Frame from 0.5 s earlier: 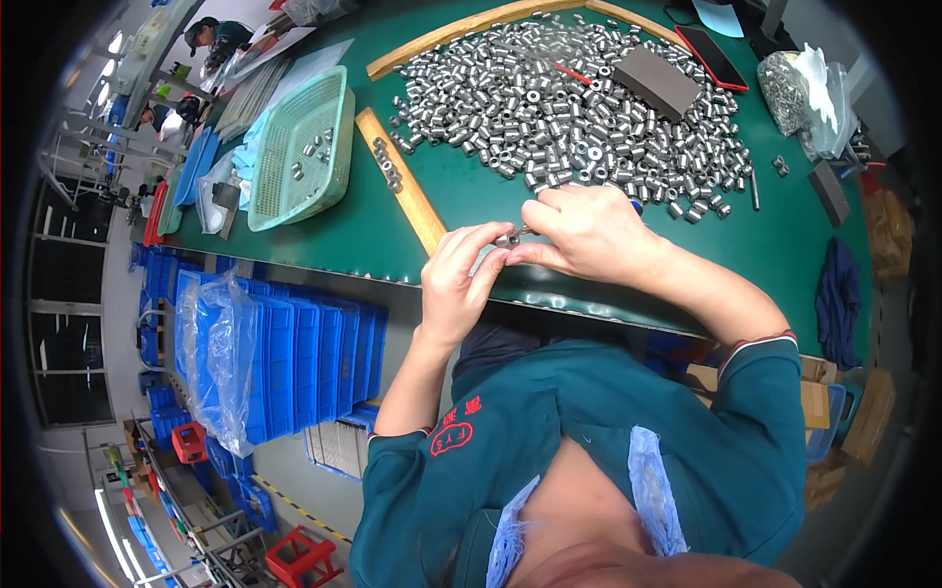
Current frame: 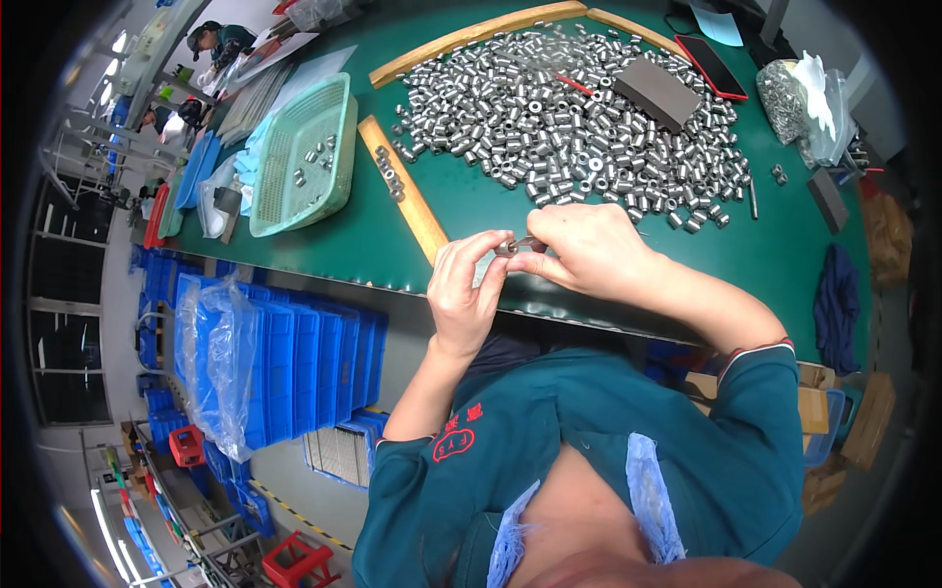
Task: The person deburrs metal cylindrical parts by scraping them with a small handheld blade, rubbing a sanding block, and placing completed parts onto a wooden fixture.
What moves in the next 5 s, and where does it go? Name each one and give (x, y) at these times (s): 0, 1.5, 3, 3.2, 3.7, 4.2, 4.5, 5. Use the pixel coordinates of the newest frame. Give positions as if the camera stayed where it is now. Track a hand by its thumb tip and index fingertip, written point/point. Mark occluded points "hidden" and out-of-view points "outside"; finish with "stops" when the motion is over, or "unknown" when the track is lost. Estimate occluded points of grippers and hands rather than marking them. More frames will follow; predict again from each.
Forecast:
small metal cylindrical part: (506, 248) (507, 251) (507, 245) (510, 248) (505, 251) (506, 248) (496, 232) (506, 243)
blue-handled deburring blade: (531, 244) (529, 240) (532, 238) (529, 237) (533, 250) (532, 246) (536, 241) (543, 228)
left hand: (506, 254)/(498, 233) (507, 260)/(507, 232) (505, 252)/(507, 224) (507, 259)/(510, 232) (506, 255)/(499, 234) (506, 250)/(499, 234) (498, 237)/(486, 220) (494, 247)/(510, 226)
right hand: (514, 265)/(544, 240) (520, 270)/(544, 232) (526, 266)/(552, 233) (522, 265)/(552, 231) (514, 275)/(542, 268) (512, 267)/(544, 253) (507, 248)/(527, 277) (511, 233)/(518, 261)

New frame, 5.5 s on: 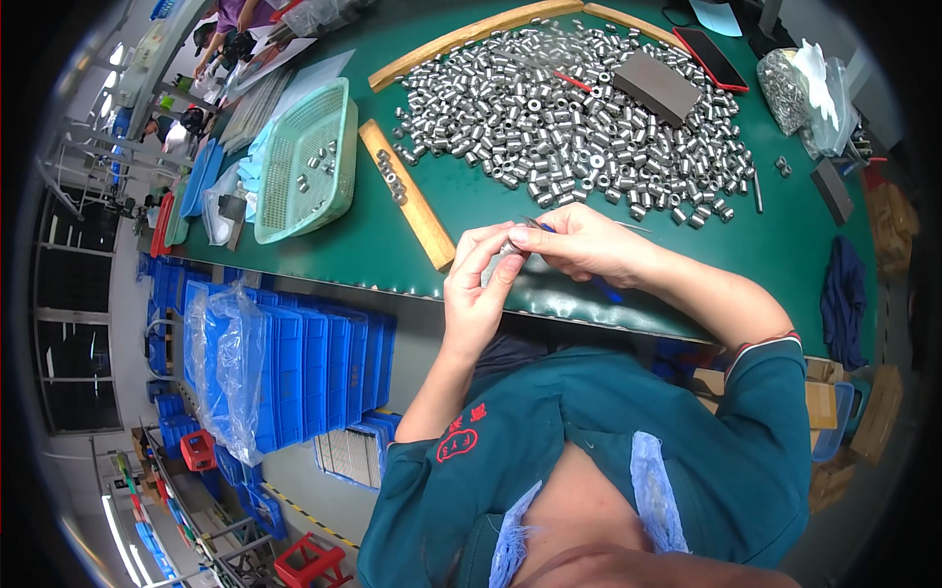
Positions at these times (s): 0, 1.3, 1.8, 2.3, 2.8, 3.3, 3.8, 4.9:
small metal cylindrical part: (514, 245) (514, 254) (506, 249) (495, 236) (535, 260) (554, 263) (480, 270) hidden
blue-handled deburring blade: (546, 228) (535, 242) (542, 252) (563, 180) (534, 159) (434, 166) (286, 195) (265, 359)
left hand: (514, 255)/(515, 229) (505, 258)/(516, 236) (509, 261)/(507, 237) (487, 243)/(496, 220) (539, 269)/(528, 248) (559, 274)/(552, 253) (481, 281)/(483, 264) outside
right hand: (513, 231)/(528, 263) (522, 274)/(554, 238) (515, 276)/(557, 271) (534, 184)/(549, 198) (561, 179)/(556, 161) (508, 80)/(519, 74) (518, 80)/(526, 86) (645, 172)/(633, 184)

